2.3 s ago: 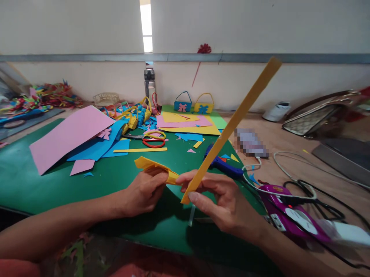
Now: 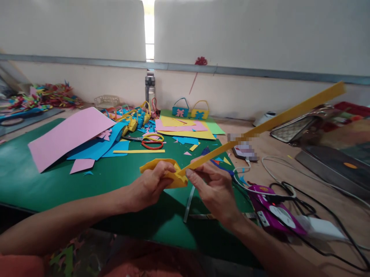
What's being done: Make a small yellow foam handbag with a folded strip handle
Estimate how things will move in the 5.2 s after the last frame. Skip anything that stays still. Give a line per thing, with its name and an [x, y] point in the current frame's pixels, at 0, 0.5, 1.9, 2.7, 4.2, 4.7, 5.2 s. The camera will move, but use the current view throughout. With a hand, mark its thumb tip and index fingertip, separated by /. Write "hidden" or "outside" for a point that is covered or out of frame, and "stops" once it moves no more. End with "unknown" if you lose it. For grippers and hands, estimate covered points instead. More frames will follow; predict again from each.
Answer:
yellow foam handbag body: [166, 171] [164, 177] [168, 184] [168, 184] [165, 193] stops
long yellow foam strip: [254, 132] [234, 135] [229, 135] [230, 133] [208, 134] stops
left hand: [168, 178]/[174, 172] [170, 181]/[174, 173] [178, 177]/[174, 186] [175, 173]/[174, 185] [179, 179]/[177, 181] stops
right hand: [186, 168]/[187, 175] [182, 167]/[181, 174] [178, 168]/[178, 176] [180, 169]/[180, 177] stops

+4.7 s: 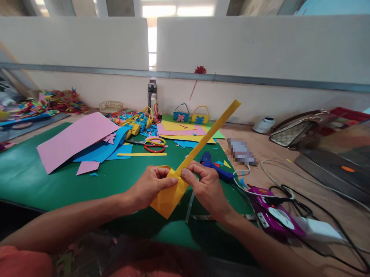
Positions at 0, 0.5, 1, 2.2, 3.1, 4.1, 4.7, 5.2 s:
yellow foam handbag body: [168, 195] [167, 196] [168, 195] [168, 194] [167, 189] [168, 187] [169, 184] [166, 182]
long yellow foam strip: [207, 138] [206, 137] [206, 137] [244, 198] [173, 220] [155, 229] [157, 223] [155, 222]
left hand: [181, 180]/[178, 183] [182, 181]/[181, 182] [180, 179]/[175, 182] [177, 170]/[174, 178] [174, 166]/[174, 170] [175, 168]/[170, 173] [172, 166]/[169, 172] [174, 170]/[171, 171]
right hand: [181, 168]/[182, 180] [182, 168]/[182, 179] [180, 169]/[180, 179] [181, 172]/[174, 172] [184, 174]/[173, 170] [176, 183]/[167, 179] [174, 188]/[166, 179] [174, 189]/[165, 180]

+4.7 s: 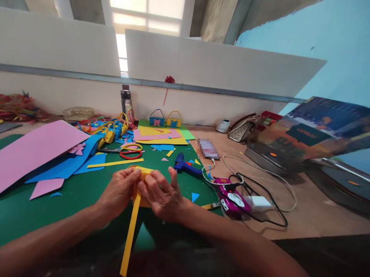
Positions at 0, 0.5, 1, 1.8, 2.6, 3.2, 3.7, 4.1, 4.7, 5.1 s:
yellow foam handbag body: [143, 187] [141, 186] [143, 181] [142, 180] [150, 179] [147, 181] [144, 181] [146, 184] [144, 172] [141, 167]
long yellow foam strip: [131, 229] [130, 229] [138, 220] [129, 222] [132, 230] [134, 225] [129, 231] [142, 227] [151, 198] [150, 190]
right hand: [149, 190]/[140, 183] [148, 192]/[140, 184] [150, 186]/[141, 180] [153, 189]/[143, 188] [161, 165]/[157, 167] [157, 170]/[155, 172] [153, 176]/[150, 175] [156, 170]/[152, 170] [154, 171]/[159, 184] [146, 187]/[151, 199]

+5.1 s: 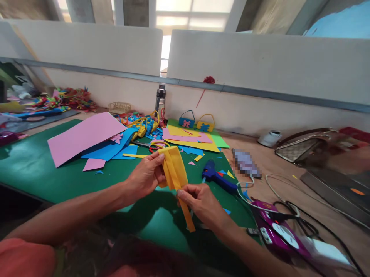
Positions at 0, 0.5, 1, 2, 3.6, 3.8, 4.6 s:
yellow foam handbag body: [174, 168] [169, 166] [170, 166] [172, 166] [176, 169] [180, 171] [182, 175]
long yellow foam strip: [180, 194] [177, 182] [179, 185] [180, 190] [161, 206] hidden hidden
left hand: [169, 154]/[172, 149] [178, 168]/[181, 170] [178, 168]/[179, 167] [178, 169]/[180, 167] [174, 178]/[176, 184] [174, 179]/[178, 183] [194, 183]/[198, 184]
right hand: [176, 190]/[179, 203] [180, 183]/[183, 196] [180, 184]/[182, 200] [177, 188]/[178, 204] [199, 170]/[197, 167] [200, 174]/[199, 171] [197, 179]/[195, 176]

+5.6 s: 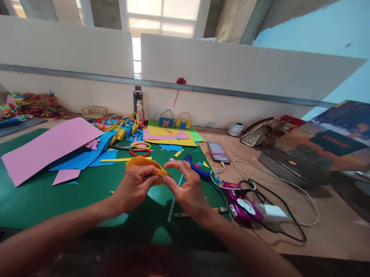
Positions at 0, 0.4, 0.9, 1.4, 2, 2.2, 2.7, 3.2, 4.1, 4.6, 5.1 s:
yellow foam handbag body: [146, 166] [148, 168] [151, 170] [149, 167] [152, 172] [154, 174] [150, 179] [144, 183] [141, 188] [141, 186] [133, 184]
long yellow foam strip: hidden hidden hidden [138, 195] [152, 200] [169, 170] [177, 182] [171, 176] [166, 168] [164, 160] [157, 160]
yellow-handled craft knife: [214, 211] [214, 211] [214, 211] [214, 211] [214, 211] [214, 211] [214, 211] [214, 211] [214, 211] [195, 216] [183, 201]
left hand: [160, 175]/[163, 181] [162, 175]/[165, 181] [160, 177]/[165, 182] [150, 153]/[142, 144] [148, 156]/[153, 151] [147, 166]/[157, 161] [148, 169]/[157, 171] [146, 179]/[151, 174] [144, 186]/[150, 183] [144, 186]/[153, 178] [138, 182]/[146, 177]
right hand: [163, 175]/[165, 168] [162, 174]/[165, 165] [163, 174]/[165, 164] [167, 168]/[169, 159] [166, 175]/[157, 170] [169, 172]/[159, 168] [163, 178]/[154, 171] [160, 184]/[157, 177] [182, 161]/[178, 160] [200, 206]/[196, 212] [197, 201]/[182, 198]

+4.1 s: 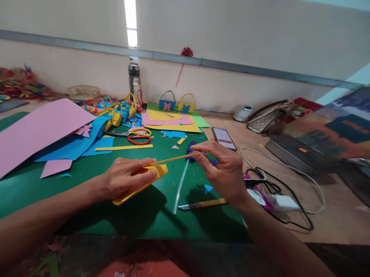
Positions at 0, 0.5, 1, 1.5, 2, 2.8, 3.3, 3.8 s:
yellow foam handbag body: [143, 182] [143, 181] [134, 178] [134, 179] [135, 182] [138, 184] [138, 185] [140, 186]
long yellow foam strip: [172, 159] [170, 151] [161, 150] [166, 159] [171, 168] [174, 175] [175, 179] [178, 179]
yellow-handled craft knife: [211, 203] [201, 206] [190, 194] [175, 177] [176, 175] [174, 179] stops
left hand: [146, 180]/[153, 176] [147, 180]/[157, 172] [139, 175]/[149, 171] [141, 175]/[147, 173] [142, 179]/[149, 175] [142, 184]/[151, 179] [147, 185]/[153, 180] [147, 184]/[156, 179]
right hand: [192, 152]/[187, 151] [208, 198]/[204, 204] [207, 195]/[189, 191] [175, 174]/[163, 168] [188, 173]/[176, 172] [182, 175]/[173, 172] [184, 177]/[172, 173] [190, 184]/[175, 173]

